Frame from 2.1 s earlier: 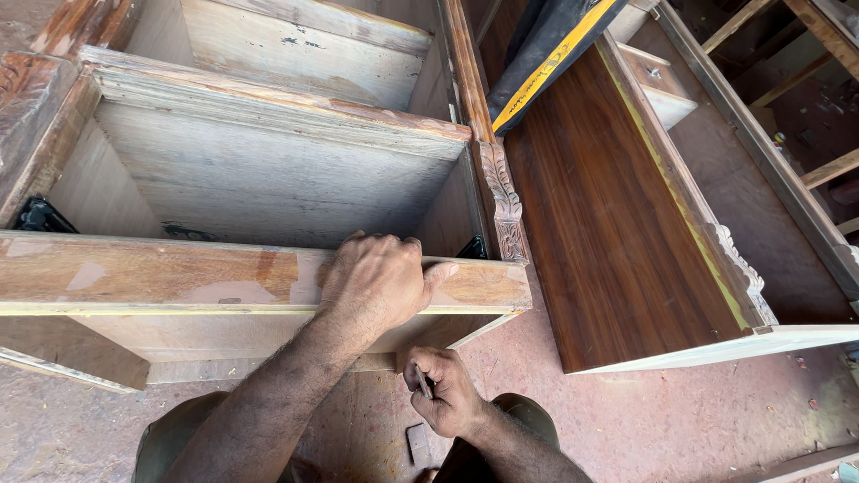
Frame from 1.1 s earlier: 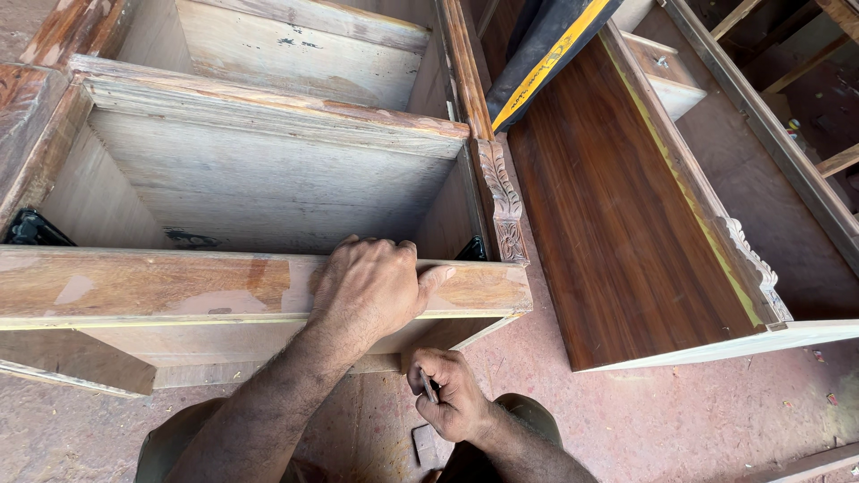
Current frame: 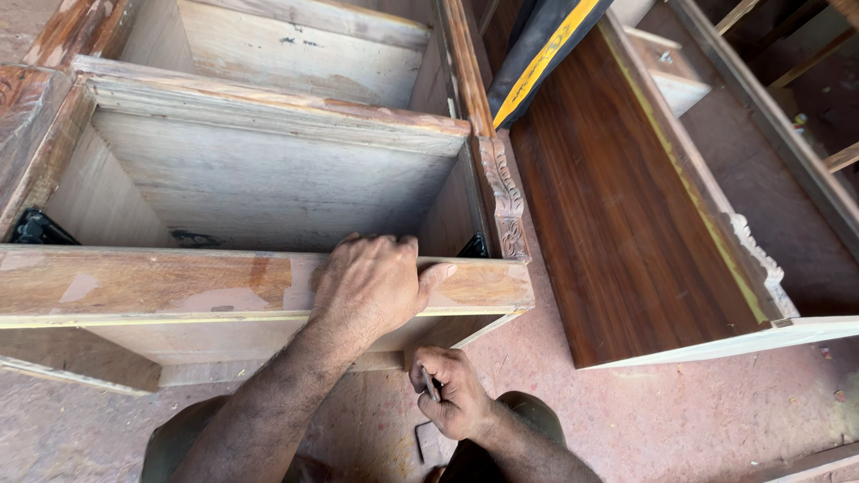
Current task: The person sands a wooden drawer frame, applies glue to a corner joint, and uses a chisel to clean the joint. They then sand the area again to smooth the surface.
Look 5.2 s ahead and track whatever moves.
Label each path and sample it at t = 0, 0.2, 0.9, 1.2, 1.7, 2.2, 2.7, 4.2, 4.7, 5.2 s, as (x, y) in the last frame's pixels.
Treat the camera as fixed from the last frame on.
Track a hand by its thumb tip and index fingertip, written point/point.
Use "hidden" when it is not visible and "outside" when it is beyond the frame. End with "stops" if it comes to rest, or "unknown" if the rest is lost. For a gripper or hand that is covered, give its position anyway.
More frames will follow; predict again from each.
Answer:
flat slotted steel plane blade (scraper): (431, 385) (423, 390) (419, 416) (412, 420) (402, 433) (394, 444) (650, 353) (465, 310) (439, 318) (620, 344)
left hand: (445, 269)/(403, 258) (455, 270)/(429, 201) (435, 278)/(394, 262) (434, 281)/(384, 278) (539, 388)/(511, 287) (470, 323)/(451, 282) (467, 321)/(457, 267) (374, 263)/(326, 284) (371, 263)/(324, 285) (419, 299)/(395, 288)
right hand: (430, 393)/(429, 386) (420, 402)/(424, 392) (418, 425)/(433, 416) (411, 433)/(426, 418) (396, 436)/(399, 425) (398, 454)/(394, 442) (719, 381)/(683, 357) (392, 292)/(401, 280) (400, 312)/(417, 289) (593, 329)/(597, 316)

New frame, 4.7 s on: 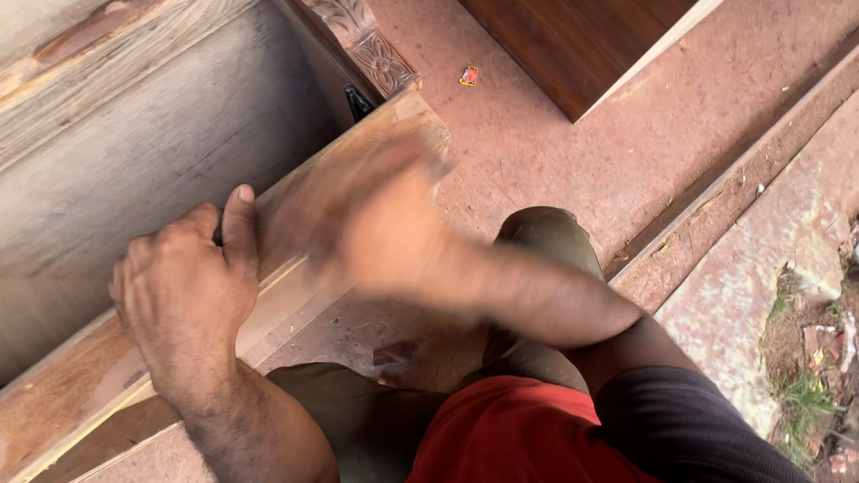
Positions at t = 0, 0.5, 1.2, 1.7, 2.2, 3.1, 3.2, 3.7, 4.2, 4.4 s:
flat slotted steel plane blade (scraper): (365, 195) (546, 98) (571, 108) outside outside (481, 13) (493, 20) (515, 30) (516, 39) (515, 43)
left hand: (246, 196)/(227, 251) (308, 206)/(282, 208) (427, 187)/(415, 188) (340, 148)/(300, 157) (340, 144)/(305, 151) (433, 185)/(353, 107) (433, 183)/(352, 106) (450, 173)/(339, 109) (496, 161)/(368, 97) (504, 176)/(370, 98)
right hand: (319, 221)/(320, 183) (506, 101)/(500, 82) (621, 48)/(577, 94) outside outside/(433, 12) (489, 27)/(458, 11) (489, 37)/(475, 18) (538, 5)/(512, 40) (542, 12)/(517, 48) (533, 17)/(520, 52)

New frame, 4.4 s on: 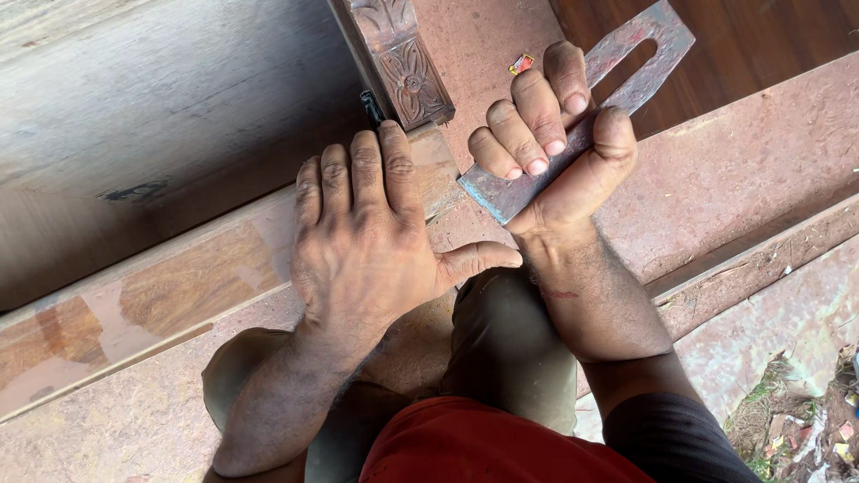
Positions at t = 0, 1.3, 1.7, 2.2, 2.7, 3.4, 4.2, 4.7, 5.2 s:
flat slotted steel plane blade (scraper): (576, 115) (565, 114) (597, 113) (608, 115) (598, 122) (615, 122) (508, 71) (557, 74) (549, 47)
left hand: (514, 263)/(383, 131) (286, 173)/(233, 218) (278, 177)/(232, 222) (280, 178)/(232, 218) (278, 174)/(232, 215) (277, 176)/(233, 221) (287, 174)/(245, 192) (287, 179)/(245, 192) (276, 187)/(240, 192)
right hand: (608, 95)/(578, 126) (629, 60)/(583, 104) (636, 77)/(590, 120) (653, 74)/(607, 121) (647, 82)/(596, 124) (667, 116)/(597, 143) (464, 98)/(491, 69) (517, 87)/(523, 87) (505, 79)/(512, 65)

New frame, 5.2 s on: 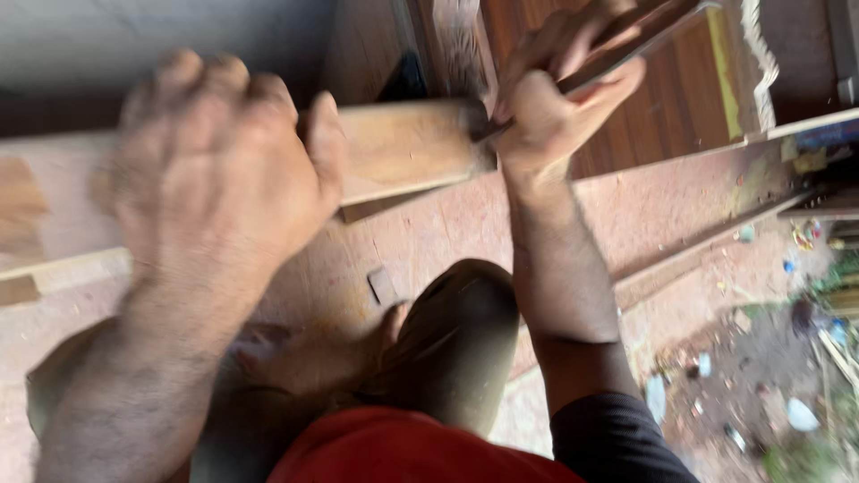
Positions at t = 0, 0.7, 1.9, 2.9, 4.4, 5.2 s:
flat slotted steel plane blade (scraper): (597, 64) (626, 104) (606, 103) (612, 125) (609, 87) (643, 75)
left hand: (309, 109)/(250, 105) (306, 113)/(248, 112) (311, 114)/(254, 126) (287, 133)/(238, 138) (294, 115)/(254, 124) (311, 103)/(258, 117)
right hand: (544, 82)/(572, 67) (553, 84)/(585, 85) (521, 149)/(550, 97) (560, 161)/(579, 99) (580, 72)/(614, 76) (587, 81)/(618, 87)

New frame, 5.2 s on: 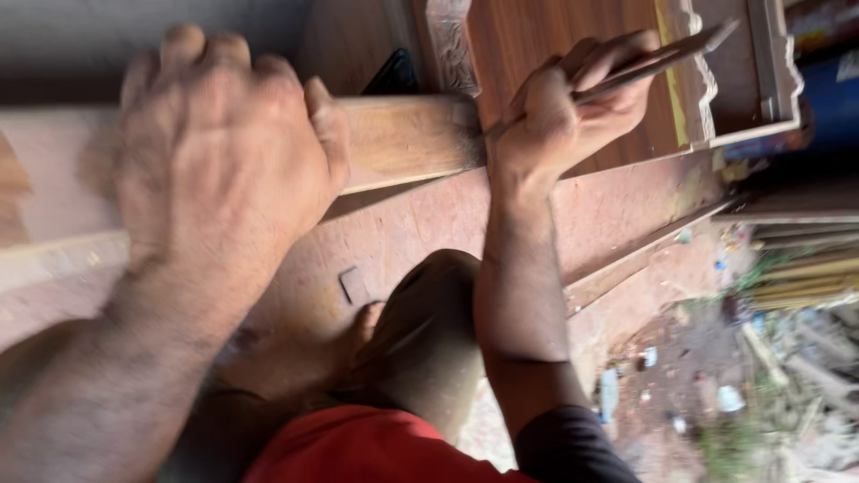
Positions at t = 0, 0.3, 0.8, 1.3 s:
flat slotted steel plane blade (scraper): (611, 83) (609, 81) (556, 62) (583, 145)
right hand: (560, 87)/(589, 93) (558, 71)/(592, 73) (529, 50)/(549, 57) (524, 108)/(556, 116)

